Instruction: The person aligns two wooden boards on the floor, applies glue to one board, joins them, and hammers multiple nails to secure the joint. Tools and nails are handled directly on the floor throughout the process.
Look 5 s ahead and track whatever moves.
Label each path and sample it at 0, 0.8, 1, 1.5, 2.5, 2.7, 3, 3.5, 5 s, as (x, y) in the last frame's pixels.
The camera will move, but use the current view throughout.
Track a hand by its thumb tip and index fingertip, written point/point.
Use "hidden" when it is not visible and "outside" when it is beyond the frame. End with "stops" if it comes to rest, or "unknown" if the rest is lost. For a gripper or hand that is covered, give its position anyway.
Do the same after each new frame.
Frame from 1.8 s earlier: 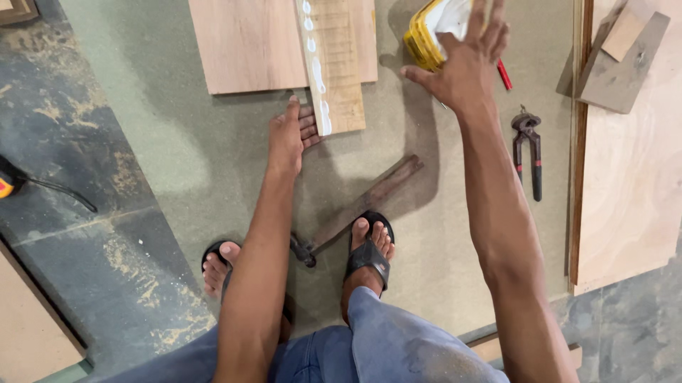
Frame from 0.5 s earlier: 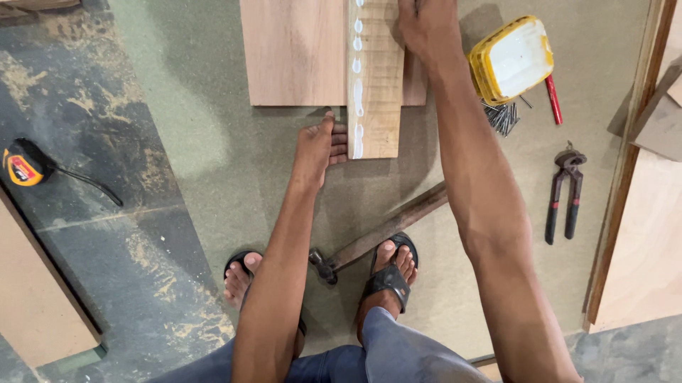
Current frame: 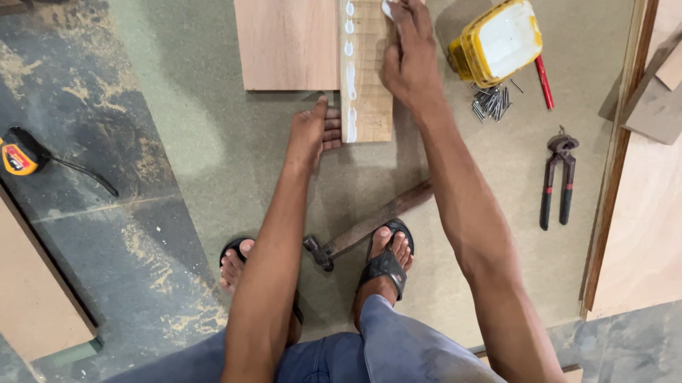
narrow wooden plank: (367, 48) (367, 61) (366, 60) (365, 42) (360, 29) (359, 23) (360, 25) (363, 48) (343, 63)
left hand: (323, 97)/(341, 114) (322, 97)/(342, 112) (323, 97)/(342, 112) (320, 98)/(341, 113) (319, 97)/(337, 112) (318, 101)/(336, 114) (321, 99)/(340, 112) (322, 103)/(340, 114) (285, 120)/(315, 126)
right hand: (400, 46)/(392, 3) (391, 159)/(387, 118) (395, 176)/(388, 136) (454, 80)/(498, 44) (376, 7)/outside outside (377, 20)/outside (373, 106)/(369, 57) (408, 116)/(402, 61)

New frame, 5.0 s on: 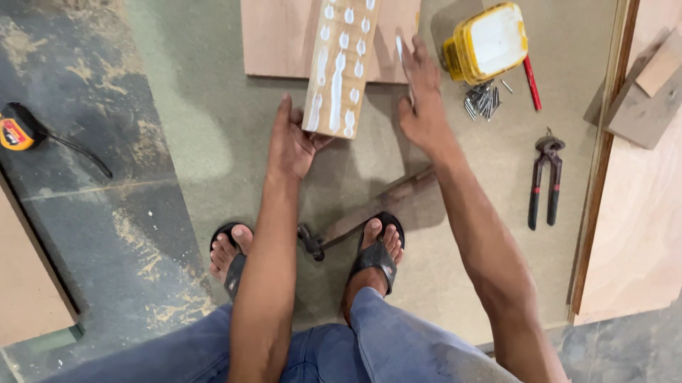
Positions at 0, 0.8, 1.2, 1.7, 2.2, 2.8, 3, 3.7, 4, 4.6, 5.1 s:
narrow wooden plank: (345, 45) (335, 33) (330, 20) (306, 16) (305, 26) outside outside outside outside (323, 6) (318, 30)
left hand: (286, 98)/(316, 106) (274, 105)/(303, 106) (262, 105)/(299, 102) (221, 92)/(274, 67) (233, 82)/(274, 56) (247, 85)/(279, 62) (252, 86)/(285, 61) (254, 90)/(286, 63) (254, 88)/(284, 67) (259, 95)/(287, 76) (257, 95)/(287, 72)
right hand: (406, 98)/(402, 41) outside outside (377, 0)/outside (395, 57)/(369, 22) outside outside outside (367, 9)/outside (365, 17)/outside (371, 126)/(353, 77)

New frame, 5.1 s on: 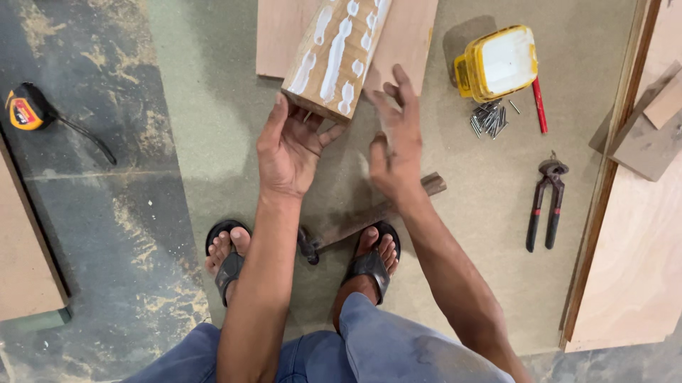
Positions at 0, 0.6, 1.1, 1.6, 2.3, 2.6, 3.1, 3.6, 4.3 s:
narrow wooden plank: (343, 37) (343, 15) outside outside (397, 28) (415, 19) (390, 12) (385, 17) outside
grey board with wooden block handle: (650, 126) (650, 126) (650, 126) (650, 126) (650, 126) (650, 126) (650, 126) (650, 126) outside
left hand: (277, 97)/(307, 76) (279, 95)/(305, 76) (287, 104)/(310, 85) (290, 103)/(315, 87) (301, 111)/(325, 97) (306, 108)/(331, 93) (300, 106)/(324, 87) (296, 104)/(321, 86) (311, 106)/(344, 95)
right hand: (385, 135)/(373, 86) (394, 62)/(395, 4) (413, 8)/outside (388, 12)/outside (431, 174)/(430, 125) (407, 92)/(422, 33) (405, 65)/(405, 12) (397, 42)/outside (640, 118)/outside

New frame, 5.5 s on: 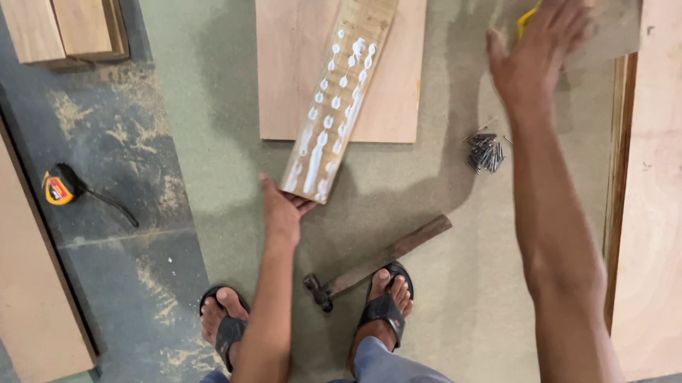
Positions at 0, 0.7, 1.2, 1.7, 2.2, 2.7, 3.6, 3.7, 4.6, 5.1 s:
narrow wooden plank: (341, 90) (301, 120) (355, 158) (435, 110) stops
wide plywood panel: (309, 53) (309, 53) (309, 53) (336, 80) (356, 81) (349, 77) (351, 86) (352, 88) hidden hidden
grey board with wooden block handle: (599, 27) (586, 38) (586, 38) (586, 38) (586, 38) (586, 38) hidden hidden hidden hidden
left hand: (263, 177)/(300, 174) (205, 176)/(226, 173) (254, 148)/(260, 163) (267, 98)/(255, 110) (289, 194)/(258, 130) (291, 172)/(265, 112) (299, 146)/(269, 82) (299, 145)/(269, 82) (301, 143)/(266, 78) (296, 147)/(268, 81)
right hand: (490, 42)/outside (388, 74)/(402, 37) (445, 179)/(470, 150) (400, 52)/(421, 36) (436, 36)/(434, 26) (431, 29)/(425, 31) (431, 30)/(428, 42) (432, 31)/(430, 44) unknown

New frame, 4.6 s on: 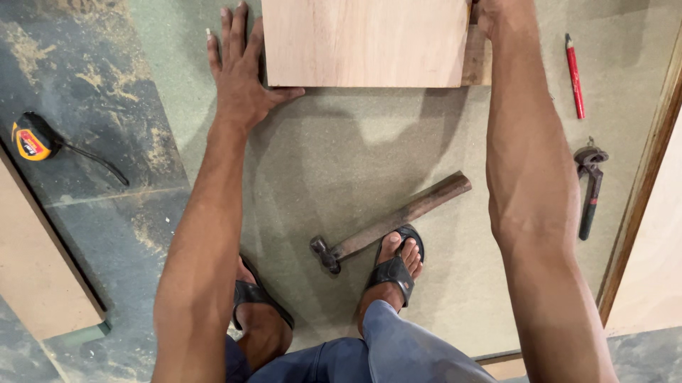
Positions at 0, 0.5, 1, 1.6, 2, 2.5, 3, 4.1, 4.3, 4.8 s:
narrow wooden plank: (476, 62) (476, 62) (476, 62) (486, 61) (486, 61) (484, 65) (469, 68) (486, 73) (487, 70) (488, 64)
wide plywood panel: hidden hidden (363, 44) (373, 62) (370, 64) (371, 70) (367, 68) (375, 73) (376, 71) (373, 56)
left hand: (307, 99)/(264, 14) (301, 104)/(266, 18) (293, 96)/(258, 32) (293, 94)/(284, 26) (292, 88)/(286, 43) (288, 88)/(284, 46) (284, 88)/(283, 43) (285, 85)/(285, 44) (287, 85)/(286, 43) (284, 81)/(284, 38)

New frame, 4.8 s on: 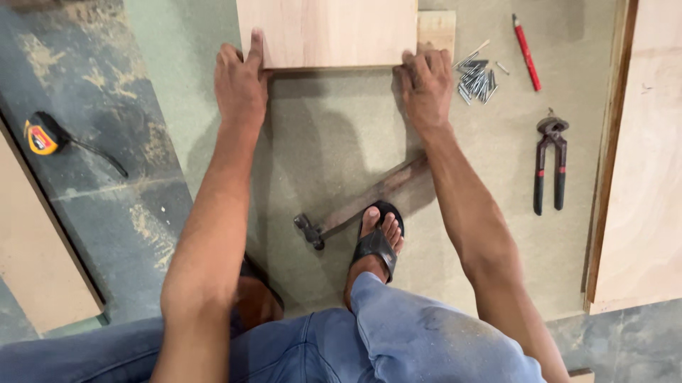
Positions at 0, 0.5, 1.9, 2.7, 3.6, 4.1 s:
narrow wooden plank: (436, 32) (435, 31) (439, 33) (451, 32) stops
wooden-handled hammer: (365, 197) (365, 197) (365, 197) (403, 189) (494, 137) (466, 146)
left hand: (261, 72)/(257, 29) (262, 73)/(255, 31) (258, 71)/(255, 31) (451, 60)/(450, 57) (409, 46)/(410, 40) (411, 46)/(409, 42)
right hand: (399, 71)/(406, 57) (399, 70)/(407, 55) (404, 70)/(409, 57) (382, 204)/(394, 179) (472, 156)/(474, 163) (451, 162)/(452, 173)

